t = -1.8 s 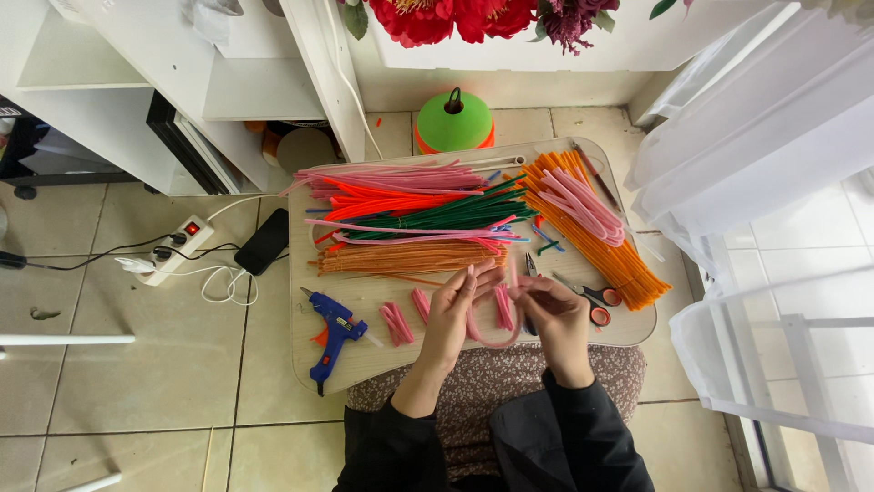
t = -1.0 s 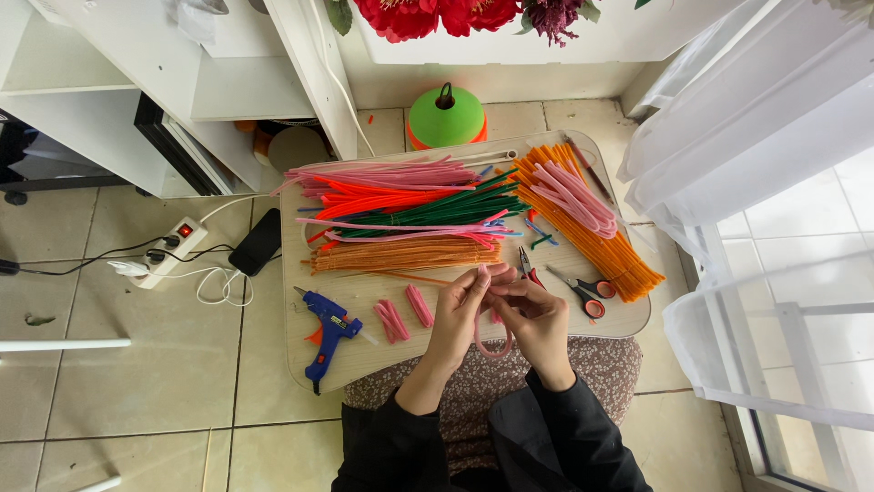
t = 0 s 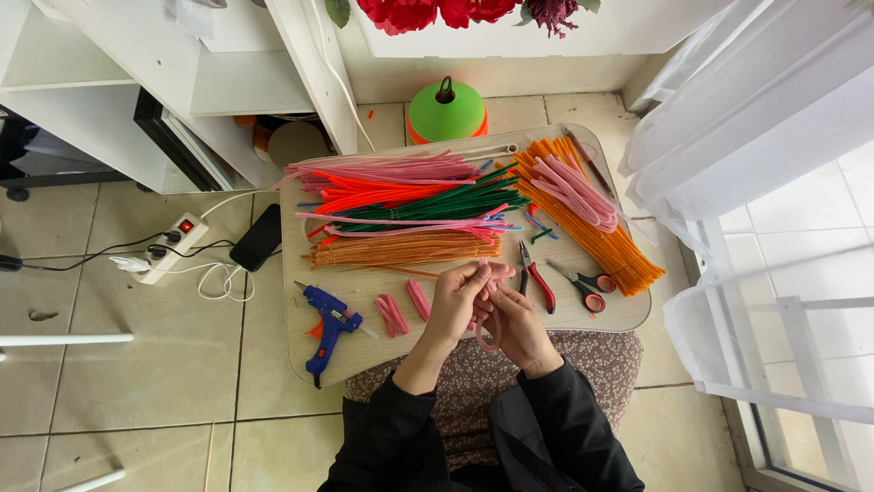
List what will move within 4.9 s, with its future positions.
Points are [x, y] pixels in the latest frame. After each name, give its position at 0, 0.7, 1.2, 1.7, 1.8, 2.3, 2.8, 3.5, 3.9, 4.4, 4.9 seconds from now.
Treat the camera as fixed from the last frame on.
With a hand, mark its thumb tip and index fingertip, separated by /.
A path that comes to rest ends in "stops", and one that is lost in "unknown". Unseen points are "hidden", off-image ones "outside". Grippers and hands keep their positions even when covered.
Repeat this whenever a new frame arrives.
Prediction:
pink pipe cleaner: [490, 328] [481, 293] [482, 283] [486, 283] [486, 283] [484, 284] [476, 277] [496, 306] [496, 306] [497, 302] [500, 296]
left hand: [492, 254]/[503, 273] [473, 255]/[488, 250] [475, 258]/[489, 248] [480, 260]/[494, 248] [480, 260]/[494, 249] [471, 254]/[486, 243] [477, 265]/[492, 260] [510, 293]/[524, 293] [515, 297]/[528, 304] [495, 289]/[516, 299] [489, 319]/[504, 327]
right hand: [491, 282]/[482, 297] [506, 327]/[494, 329] [499, 322]/[490, 312] [503, 320]/[496, 314] [501, 319]/[495, 316] [508, 321]/[494, 318] [494, 312]/[477, 323] [489, 273]/[487, 274] [481, 272]/[482, 269] [493, 262]/[491, 260] [507, 254]/[503, 252]

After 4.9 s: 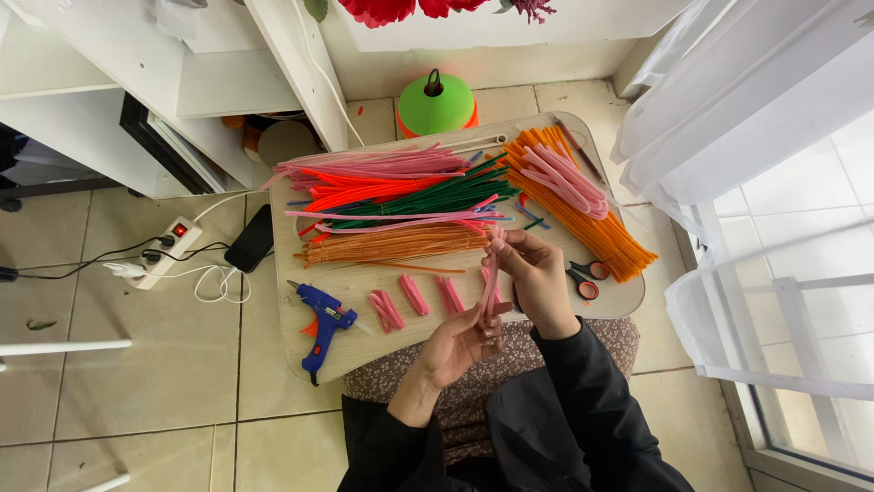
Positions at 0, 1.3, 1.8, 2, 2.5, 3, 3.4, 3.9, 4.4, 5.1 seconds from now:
pink pipe cleaner: [490, 284] [492, 286] [490, 288] [491, 285] [497, 287] [498, 284] [494, 280] [450, 257] [444, 226] hidden
left hand: [480, 308]/[495, 315] [487, 320]/[501, 337] [493, 307]/[505, 309] [499, 319]/[506, 315] [495, 324]/[507, 332] [500, 325]/[505, 320] [504, 313]/[510, 303] [469, 281]/[473, 263] [459, 247]/[465, 227] [492, 243]/[502, 228]
right hand: [495, 242]/[491, 240] [489, 243]/[486, 242] [485, 248]/[482, 245] [487, 246]/[484, 244] [494, 245]/[490, 241] [497, 240]/[493, 236] [486, 242]/[487, 239] [568, 193]/[580, 189] [578, 215]/[583, 208] [506, 253]/[510, 249]

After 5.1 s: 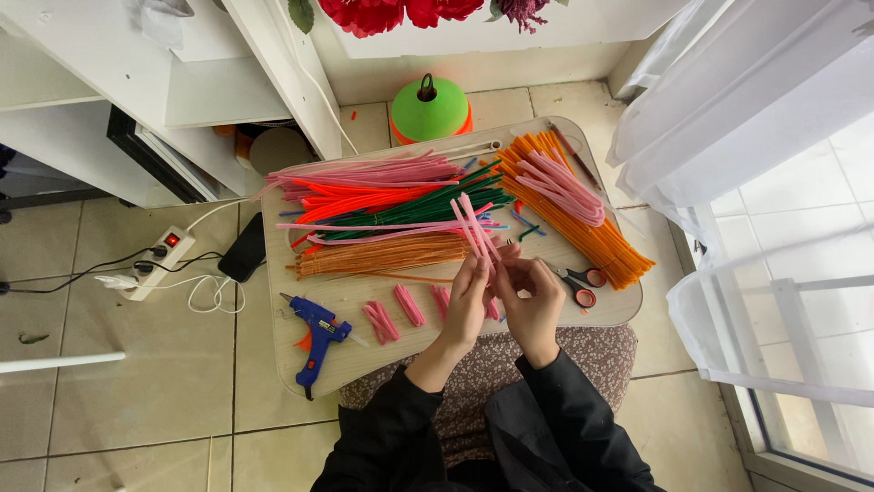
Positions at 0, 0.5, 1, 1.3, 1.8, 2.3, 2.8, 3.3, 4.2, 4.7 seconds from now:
bunch of folded pink pipe cleaners: [563, 189] [563, 189] [563, 189] [563, 189] [469, 227] [450, 238] [468, 219] [444, 229] [468, 222] [471, 226]
left hand: [486, 258]/[497, 242] [476, 259]/[484, 246] [480, 249]/[488, 230] [471, 250]/[477, 238] [481, 244]/[492, 236] [463, 247]/[473, 250] [480, 235]/[490, 237] [457, 236]/[469, 242] [484, 241]/[491, 236] [477, 244]/[500, 234]
right hand: [500, 268]/[504, 264] [589, 203]/[595, 207] [504, 271]/[508, 263] [548, 235]/[545, 227] [563, 226]/[565, 230] [557, 230]/[551, 227] [563, 224]/[575, 223] [582, 222]/[589, 204] [508, 249]/[514, 241] [495, 269]/[498, 263]

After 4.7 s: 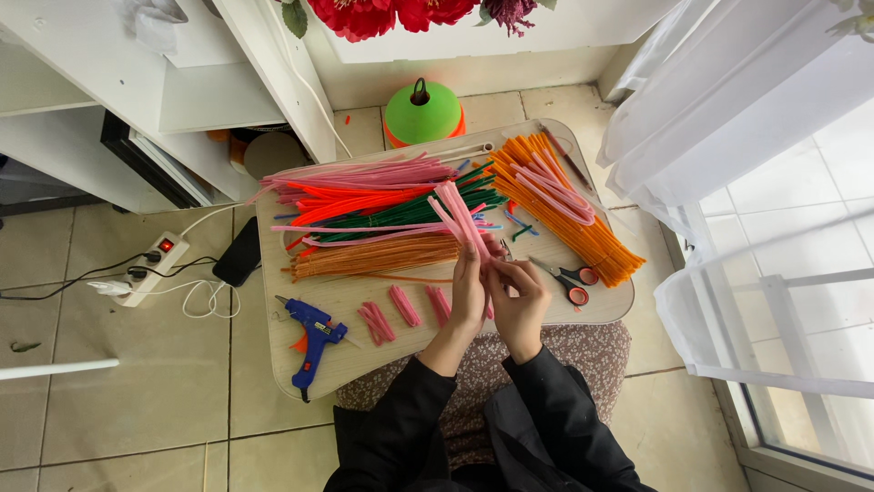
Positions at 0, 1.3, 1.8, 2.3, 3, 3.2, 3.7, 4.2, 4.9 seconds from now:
left hand: [470, 244]/[492, 234] [474, 244]/[484, 233] [467, 249]/[477, 252] [468, 242]/[473, 241] [475, 254]/[483, 258] [469, 248]/[479, 257] [473, 247]/[482, 254] [453, 244]/[491, 242] [466, 243]/[476, 248]
right hand: [488, 267]/[490, 262] [478, 265]/[485, 260] [545, 236]/[544, 231] [582, 227]/[582, 226] [507, 251]/[502, 248] [569, 217]/[582, 206] [595, 202]/[595, 198] [493, 273]/[489, 272] [589, 219]/[588, 221]

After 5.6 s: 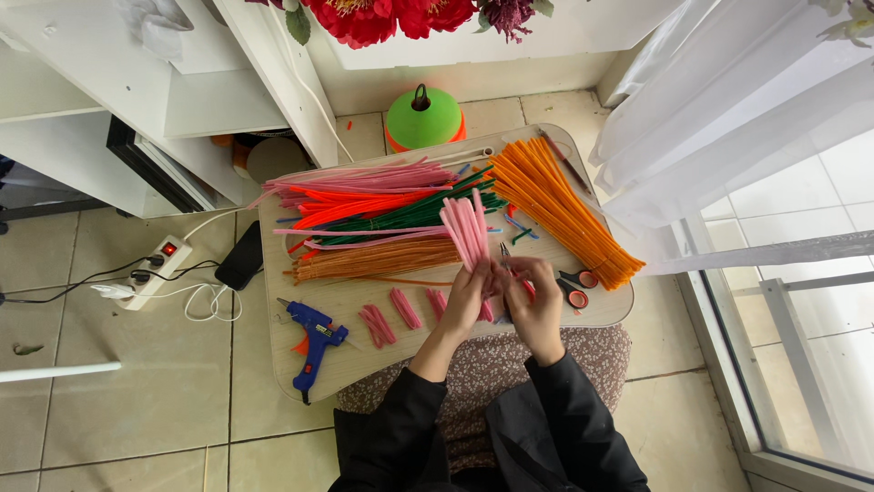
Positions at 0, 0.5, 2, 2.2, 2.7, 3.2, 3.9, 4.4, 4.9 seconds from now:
bunch of folded pink pipe cleaners: [470, 234] [574, 151] [550, 192] stops
pink pipe cleaner: hidden hidden [304, 145] [363, 189] [459, 212] [474, 302] [468, 374] stops
left hand: [487, 258]/[501, 269] [501, 291]/[497, 266] [389, 275]/[393, 254] [388, 239]/[378, 213] [460, 269]/[453, 235] [394, 260]/[409, 248] [453, 294]/[471, 278] [458, 298]/[482, 289] [467, 288]/[485, 285]
right hand: [505, 273]/[507, 260] [567, 172]/[586, 150] [368, 153]/[363, 154] [420, 213]/[412, 209] [508, 275]/[501, 267] [550, 335]/[510, 317] [465, 327]/[471, 323] [469, 332]/[468, 329] [480, 305]/[453, 305]

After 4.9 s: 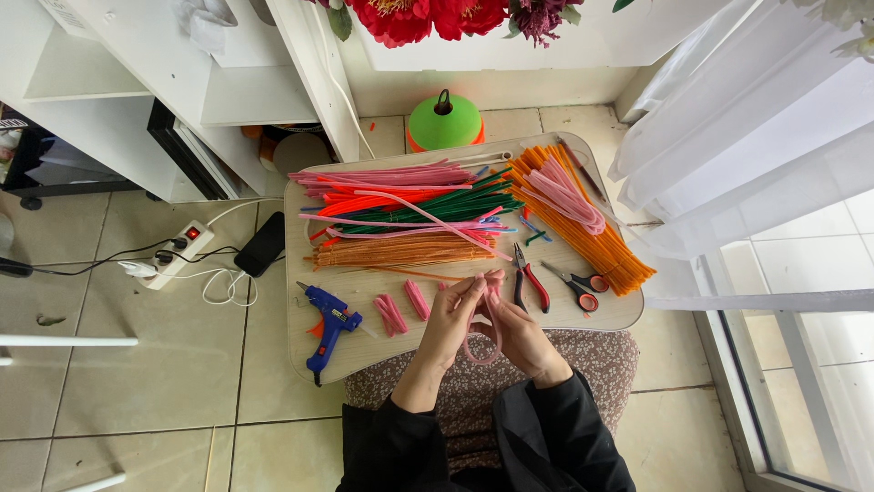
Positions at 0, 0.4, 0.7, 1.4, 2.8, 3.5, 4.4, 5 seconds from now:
pink pipe cleaner: [481, 361] [490, 336] [489, 347] [492, 311] [482, 291] [556, 191] hidden hidden
pink pipe cleaner: [434, 219] [434, 219] [434, 219] [434, 219] [434, 219] [434, 219] [447, 318] [484, 356]
left hand: [482, 275]/[499, 274] [490, 275]/[502, 285] [492, 285]/[501, 298] [489, 277]/[503, 280] [463, 256]/[475, 250] [426, 284]/[436, 269] [384, 268]/[395, 245] [473, 283]/[488, 267]
right hand: [492, 294]/[466, 293] [487, 294]/[473, 302] [489, 297]/[477, 310] [495, 310]/[489, 326] [493, 322]/[500, 296] [563, 202]/[566, 199] [539, 350]/[529, 340] [476, 286]/[479, 280]

